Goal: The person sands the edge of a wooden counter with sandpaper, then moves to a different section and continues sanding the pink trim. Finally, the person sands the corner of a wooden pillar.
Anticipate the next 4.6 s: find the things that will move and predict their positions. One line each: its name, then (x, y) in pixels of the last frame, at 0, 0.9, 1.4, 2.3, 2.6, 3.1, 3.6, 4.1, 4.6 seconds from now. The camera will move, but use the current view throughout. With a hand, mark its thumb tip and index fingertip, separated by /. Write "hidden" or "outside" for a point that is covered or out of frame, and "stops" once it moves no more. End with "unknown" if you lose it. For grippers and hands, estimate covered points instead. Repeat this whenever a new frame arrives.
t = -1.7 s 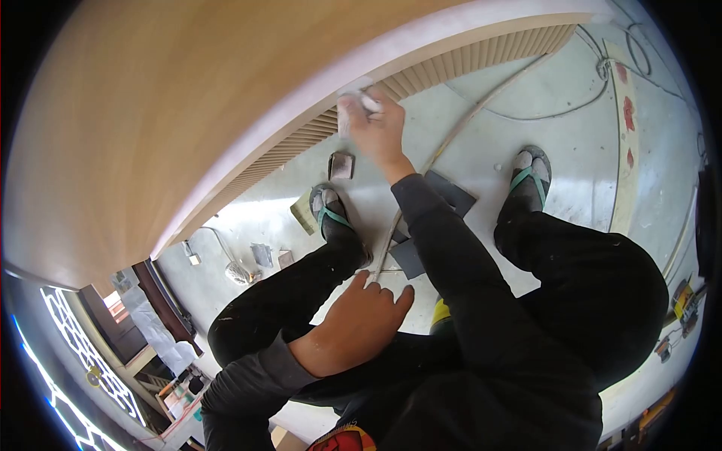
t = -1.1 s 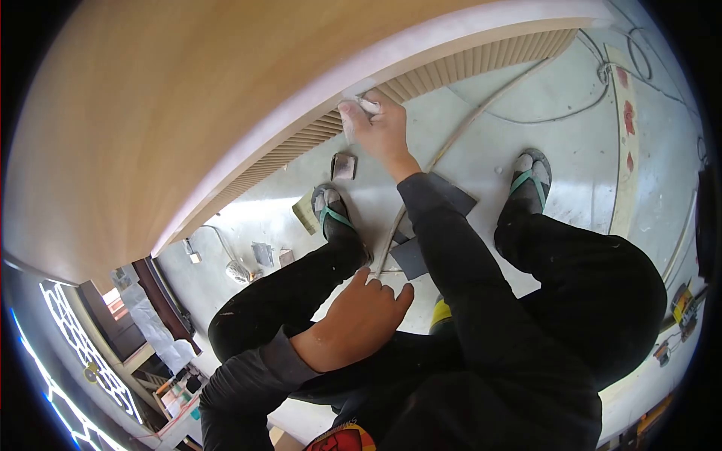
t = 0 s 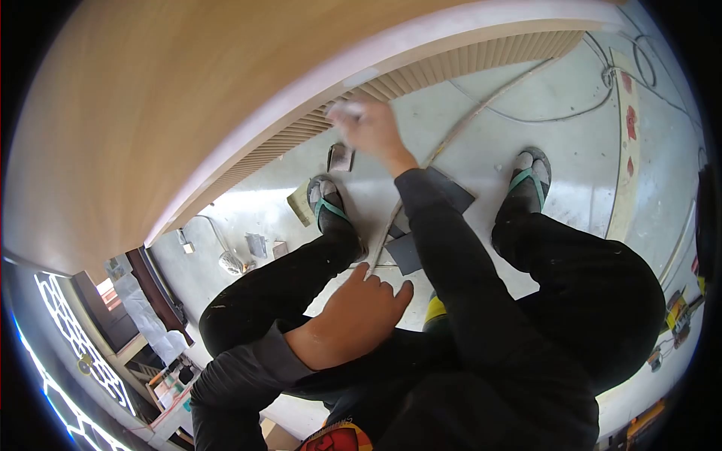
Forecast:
worn pinkish-grey sandpaper sheet: (343, 112) (350, 119) (350, 135) (367, 208) (361, 201) (398, 218) (265, 406) (177, 442) outside
left hand: (382, 313)/(404, 285) (364, 312)/(376, 291) (368, 299)/(370, 282) (379, 318)/(384, 295) (398, 302)/(397, 296) (390, 326)/(398, 309) outside/(239, 409) outside/(174, 438) outside
right hand: (331, 114)/(341, 112) (351, 79)/(355, 90) (336, 99)/(355, 108) (363, 192)/(369, 175) (365, 184)/(364, 174) (388, 194)/(386, 184) (264, 352)/(274, 320) (171, 432)/(175, 426) (173, 448)/(175, 444)

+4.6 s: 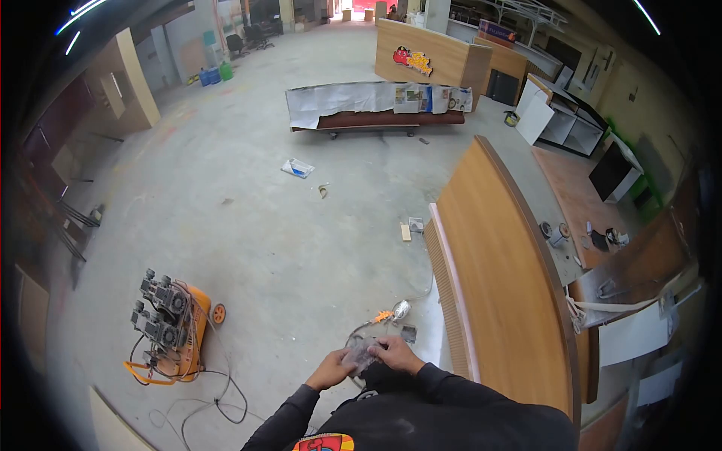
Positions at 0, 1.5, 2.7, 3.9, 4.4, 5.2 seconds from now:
worn pinkish-grey sandpaper sheet: (361, 355) (352, 139) (414, 181) (431, 209) (428, 206) (438, 208)
left hand: (355, 363)/(360, 357) (348, 121)/(360, 137) (415, 176)/(417, 184) (427, 212)/(436, 211) (425, 211)/(433, 204) (435, 207)/(441, 209)
right hand: (370, 347)/(376, 352) (364, 146)/(364, 148) (430, 216)/(426, 225) (444, 239)/(443, 247) stops

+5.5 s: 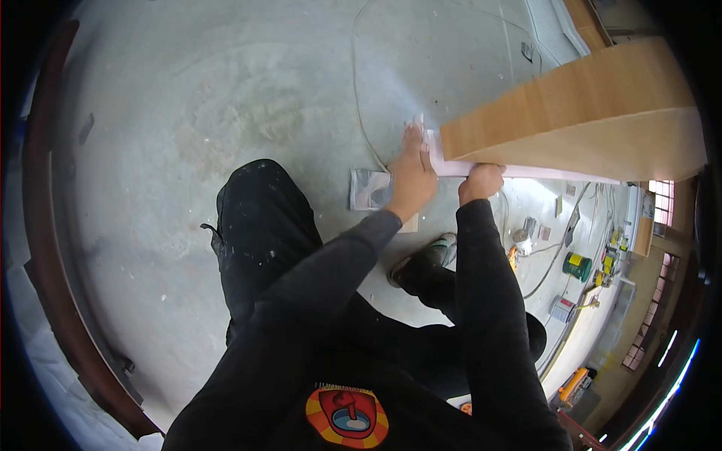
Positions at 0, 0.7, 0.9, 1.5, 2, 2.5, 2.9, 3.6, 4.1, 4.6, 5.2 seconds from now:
worn pinkish-grey sandpaper sheet: (417, 132) (409, 155) (413, 155) (418, 137) (414, 143) (419, 155) (418, 135) (417, 143) (417, 148) (399, 192) (414, 145)
left hand: (423, 146)/(411, 121) (421, 176)/(413, 146) (428, 186)/(414, 150) (430, 162)/(414, 134) (431, 156)/(416, 128) (432, 176)/(421, 146) (428, 161)/(414, 132) unknown

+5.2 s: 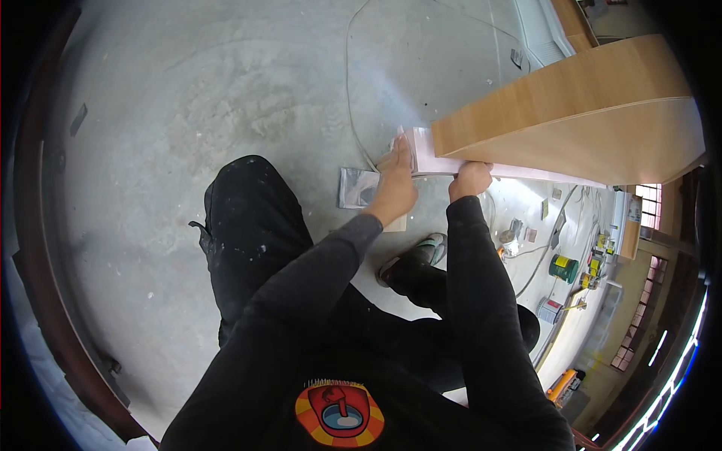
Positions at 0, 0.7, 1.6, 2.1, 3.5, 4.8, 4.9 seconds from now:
worn pinkish-grey sandpaper sheet: (404, 144) (409, 168) (409, 141) (411, 143) (409, 146) (411, 162) (403, 149)
left hand: (403, 181)/(399, 136) (405, 200)/(413, 155) (404, 185)/(406, 134) (407, 187)/(406, 138) (407, 190)/(411, 140) (415, 198)/(408, 150) (407, 189)/(397, 144)

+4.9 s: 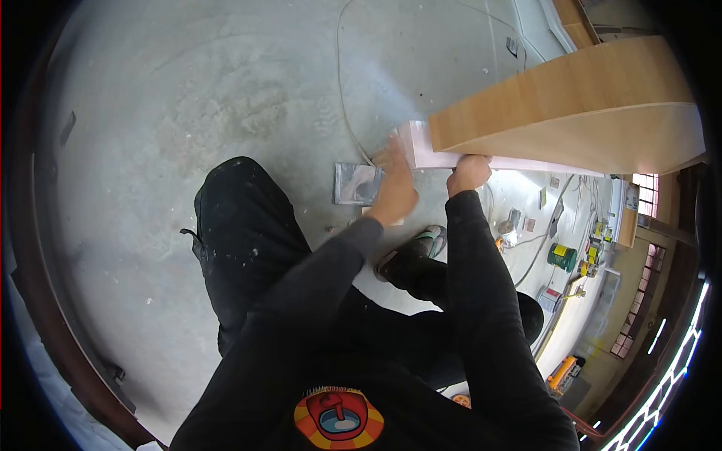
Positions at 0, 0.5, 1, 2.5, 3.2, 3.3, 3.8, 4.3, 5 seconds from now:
worn pinkish-grey sandpaper sheet: (399, 143) (406, 142) (409, 139) (423, 226) (365, 179) (382, 167) (390, 145) (386, 177) (411, 144)
left hand: (404, 184)/(393, 137) (408, 180)/(398, 131) (428, 162)/(401, 125) (422, 238)/(417, 212) (384, 209)/(381, 176) (386, 188)/(376, 159) (390, 139)/(398, 145) (379, 162)/(385, 158) (414, 168)/(405, 139)

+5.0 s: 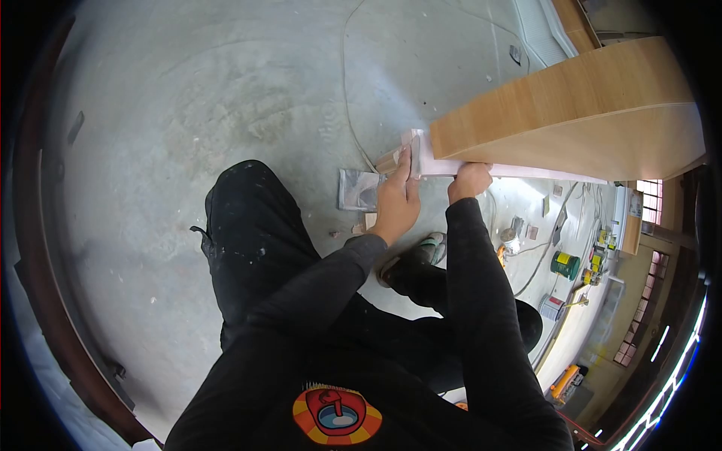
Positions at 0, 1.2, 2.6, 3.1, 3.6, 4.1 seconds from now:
worn pinkish-grey sandpaper sheet: (412, 151) (417, 180) (415, 144) (382, 143) (409, 148) (413, 152)
left hand: (414, 174)/(407, 146) (420, 195)/(413, 167) (414, 163)/(409, 140) (387, 171)/(374, 131) (400, 176)/(405, 134) (413, 174)/(402, 140)

